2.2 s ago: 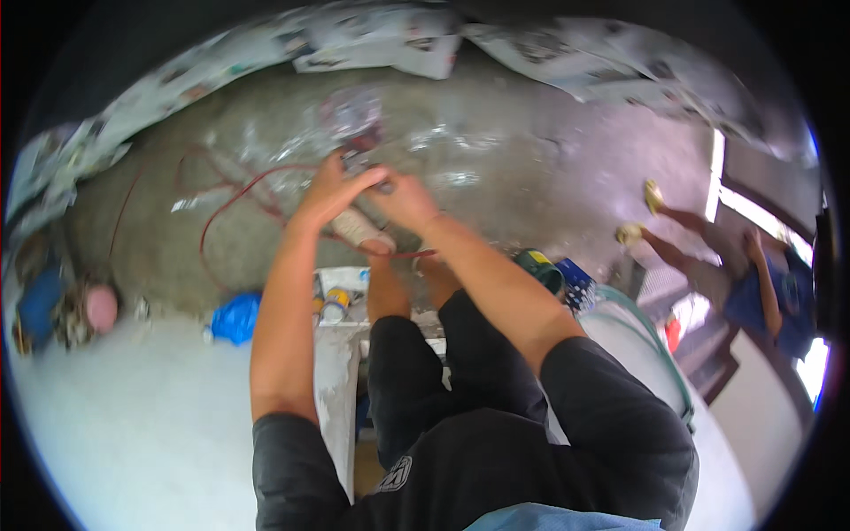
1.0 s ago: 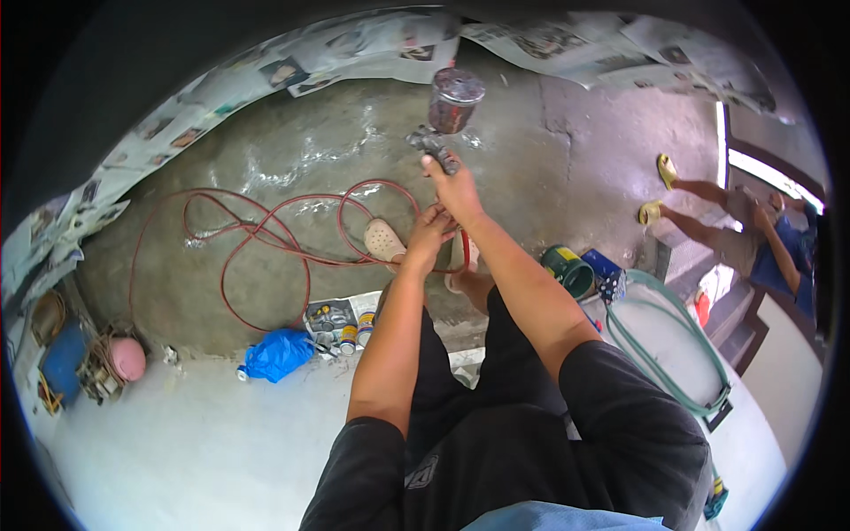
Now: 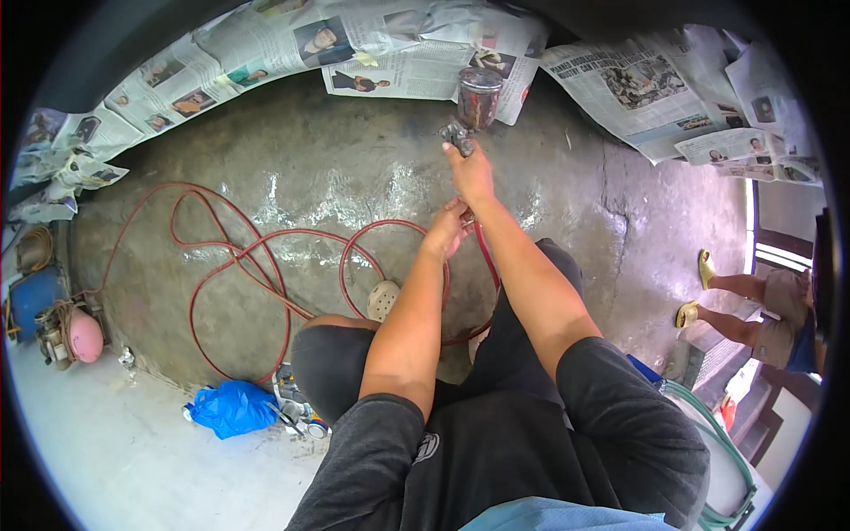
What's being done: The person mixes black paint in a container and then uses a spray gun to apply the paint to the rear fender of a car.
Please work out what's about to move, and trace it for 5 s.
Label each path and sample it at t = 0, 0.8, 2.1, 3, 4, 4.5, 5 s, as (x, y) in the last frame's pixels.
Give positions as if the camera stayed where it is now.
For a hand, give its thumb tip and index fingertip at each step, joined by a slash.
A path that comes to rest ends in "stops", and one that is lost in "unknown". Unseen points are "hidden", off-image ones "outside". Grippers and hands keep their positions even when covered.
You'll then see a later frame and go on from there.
metal spray gun with paint cup: (462, 130) (599, 126) (582, 131) (593, 147) (203, 64) (145, 72) (741, 147)
red air hose: (266, 239) (295, 257) (316, 271) (217, 260) (123, 268) (92, 266) (154, 250)
left hand: (467, 200)/(475, 197) (505, 212)/(499, 194) (527, 210)/(534, 198) (540, 237)/(547, 229) (320, 428)/(298, 399) (288, 429)/(280, 402) (349, 460)/(340, 430)
right hand: (446, 146)/(462, 143) (569, 138)/(575, 132) (563, 153)/(570, 147) (579, 162)/(571, 153) (171, 115)/(215, 90) (118, 123)/(160, 90) (711, 159)/(706, 182)

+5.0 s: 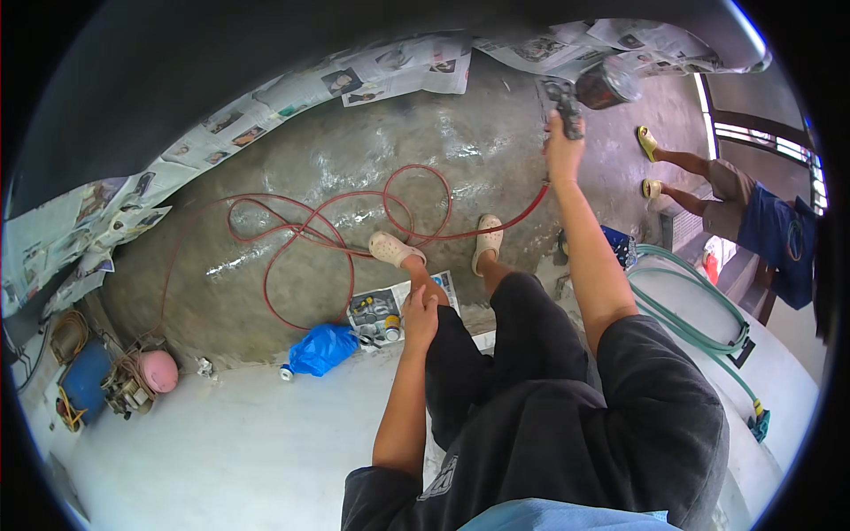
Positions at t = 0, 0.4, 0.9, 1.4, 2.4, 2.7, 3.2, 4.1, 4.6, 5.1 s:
metal spray gun with paint cup: (568, 98) (499, 70) (234, 135) (569, 82) (179, 140) (369, 46) (693, 108) (171, 100) (678, 82) (685, 64)
red air hose: (316, 212) (280, 236) (249, 246) (301, 231) (237, 298) (268, 289) (321, 261) (235, 326) (330, 271) (268, 300)
left hand: (432, 296)/(422, 285) (393, 289)/(384, 279) (344, 329)/(338, 321) (394, 295)/(386, 285) (334, 358)/(329, 351) (342, 343)/(337, 337) (373, 323)/(363, 313) (316, 351)/(311, 345) (353, 305)/(344, 295) (321, 311)/(321, 308)
right hand: (547, 112)/(553, 119) (476, 91)/(492, 93) (227, 167)/(248, 144) (553, 99)/(560, 103) (184, 176)/(210, 140) (350, 86)/(377, 69) (671, 114)/(669, 117) (168, 157)/(210, 116) (659, 91)/(655, 93) (653, 70)/(647, 82)

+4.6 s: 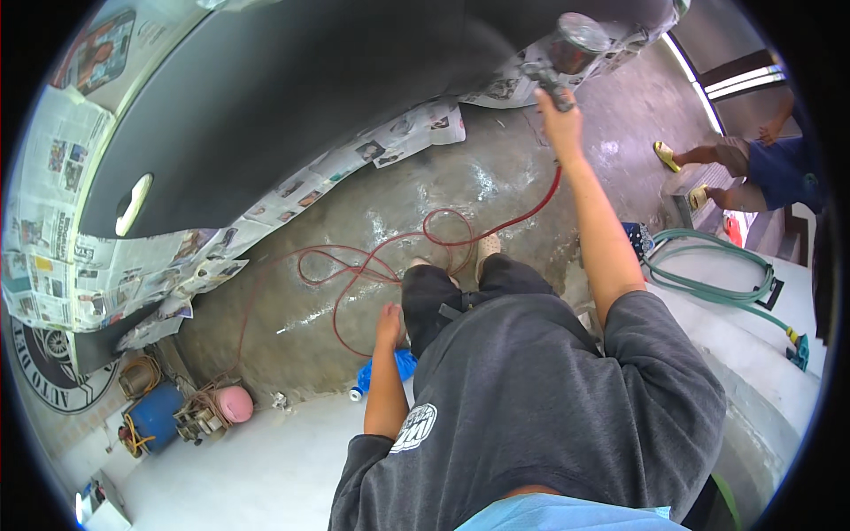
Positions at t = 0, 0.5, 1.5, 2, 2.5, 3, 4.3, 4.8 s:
metal spray gun with paint cup: (551, 77) (525, 69) (469, 61) (417, 68) (230, 176) (535, 44) (570, 5) (541, 140)
red air hose: (369, 258) (334, 278) (320, 278) (301, 287) (273, 308) (341, 277) (465, 234) (474, 205)
left hand: (398, 305)/(393, 302) (376, 313)/(376, 312) (342, 304)/(342, 301) (338, 300)/(339, 298) (334, 314)/(334, 313) (346, 304)/(346, 308) (386, 278)/(387, 277) (429, 240)/(429, 237)
right hand: (535, 93)/(543, 94) (504, 88)/(512, 95) (447, 83)/(464, 82) (382, 99)/(407, 93) (231, 206)/(248, 188) (497, 63)/(516, 62) (558, 40)/(580, 27) (512, 154)/(522, 133)

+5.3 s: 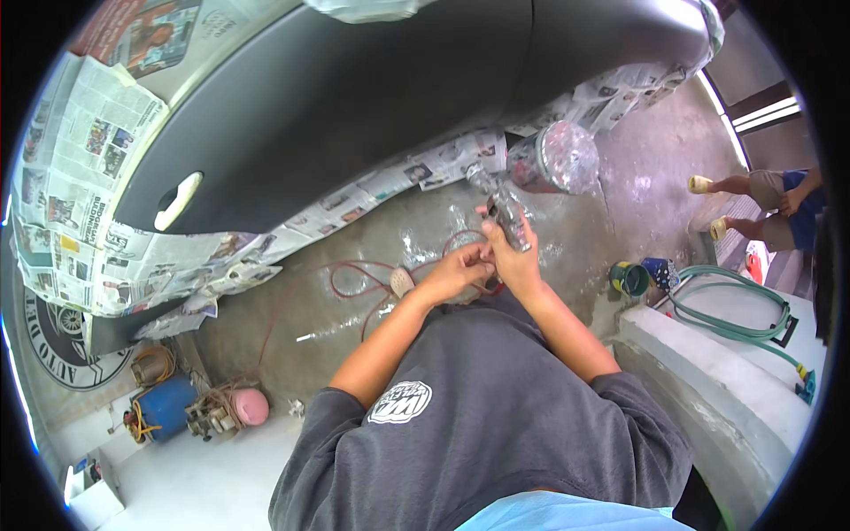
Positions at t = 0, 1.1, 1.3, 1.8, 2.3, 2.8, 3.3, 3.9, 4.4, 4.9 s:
metal spray gun with paint cup: (506, 196) outside outside (194, 96) (152, 214) (215, 149) (227, 180) (328, 191) (260, 249) (441, 179)
red air hose: (385, 285) (369, 262) (366, 266) (359, 274) (349, 295) (366, 283) (372, 288) (368, 297) (322, 291) (372, 305)
left hand: (489, 269)/(497, 256) (349, 262)/(366, 253) (347, 273)/(364, 264) (344, 273)/(361, 264) (350, 276)/(361, 269) (356, 268)/(367, 261) (357, 298)/(367, 286) (351, 312)/(361, 301) (340, 314)/(350, 306) (354, 303)/(366, 294)
right hand: (486, 225)/(491, 204) (291, 7)/outside outside (183, 126)/(227, 110) (149, 243)/(168, 223) (203, 176)/(232, 160) (222, 216)/(247, 199) (314, 221)/(336, 213) (263, 276)/(276, 258) (417, 202)/(434, 200)

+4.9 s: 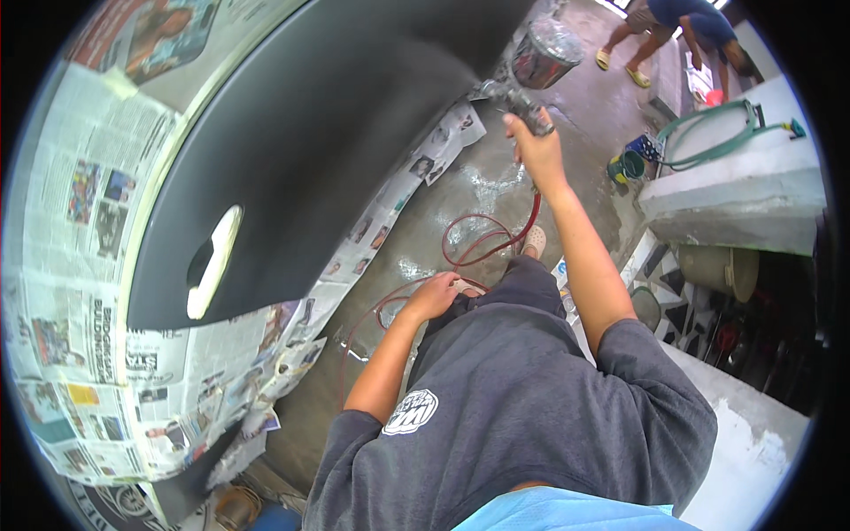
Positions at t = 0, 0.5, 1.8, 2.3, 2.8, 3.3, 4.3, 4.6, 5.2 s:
metal spray gun with paint cup: (515, 93) (601, 104) (552, 81) (590, 14) outside outside outside outside outside
red air hose: (471, 281) (549, 207) (575, 142) (602, 87) (624, 48) (623, 42) (643, 39) (661, 20) (645, 9)
left hand: (454, 289)/(457, 277) (571, 177)/(572, 168) (547, 202)/(535, 208) (541, 186)/(531, 192) (574, 128)/(564, 135) (589, 116)/(578, 122) (617, 64)/(607, 65) (636, 4)/(631, 5) outside
right hand: (507, 119)/(513, 117) (591, 114)/(583, 109) (573, 94)/(560, 81) (597, 24)/(596, 22) (620, 4)/(615, 5) outside outside outside outside

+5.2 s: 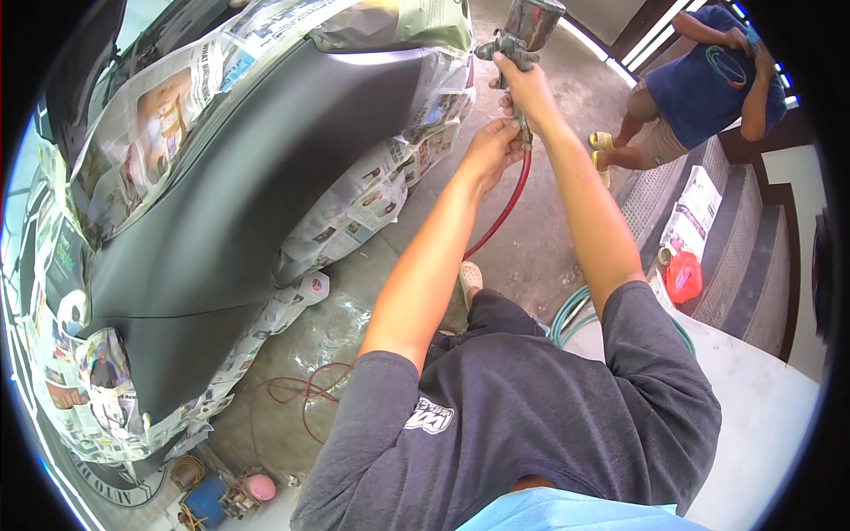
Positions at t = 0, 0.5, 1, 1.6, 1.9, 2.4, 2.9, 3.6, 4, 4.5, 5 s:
metal spray gun with paint cup: (513, 46) (424, 29) (367, 12) (204, 179) (365, 62) (264, 242) (327, 264) (327, 296) (302, 335) (288, 279) (232, 348)
red air hose: (489, 234) (464, 244) (445, 196) (303, 372) (338, 364) (299, 419) (312, 405) (310, 402) (314, 392) (356, 348) (221, 449)
left hand: (516, 124)/(523, 126) (464, 116)/(476, 115) (411, 67)/(432, 64) (316, 211)/(318, 190) (448, 173)/(461, 167) (373, 317)/(384, 296) (351, 386)/(354, 382) (362, 405)/(365, 401) (393, 441)/(395, 438) (349, 359)/(348, 344) (288, 393)/(298, 379)
right hand: (493, 57)/(493, 65) (407, 40)/(412, 56) (338, 10)/(355, 19) (196, 221)/(225, 204) (358, 104)/(383, 115) (267, 279)/(288, 260) (313, 284)/(323, 274) (346, 301)/(330, 291) (330, 339)/(315, 330) (300, 319)/(309, 295) (228, 386)/(235, 364)

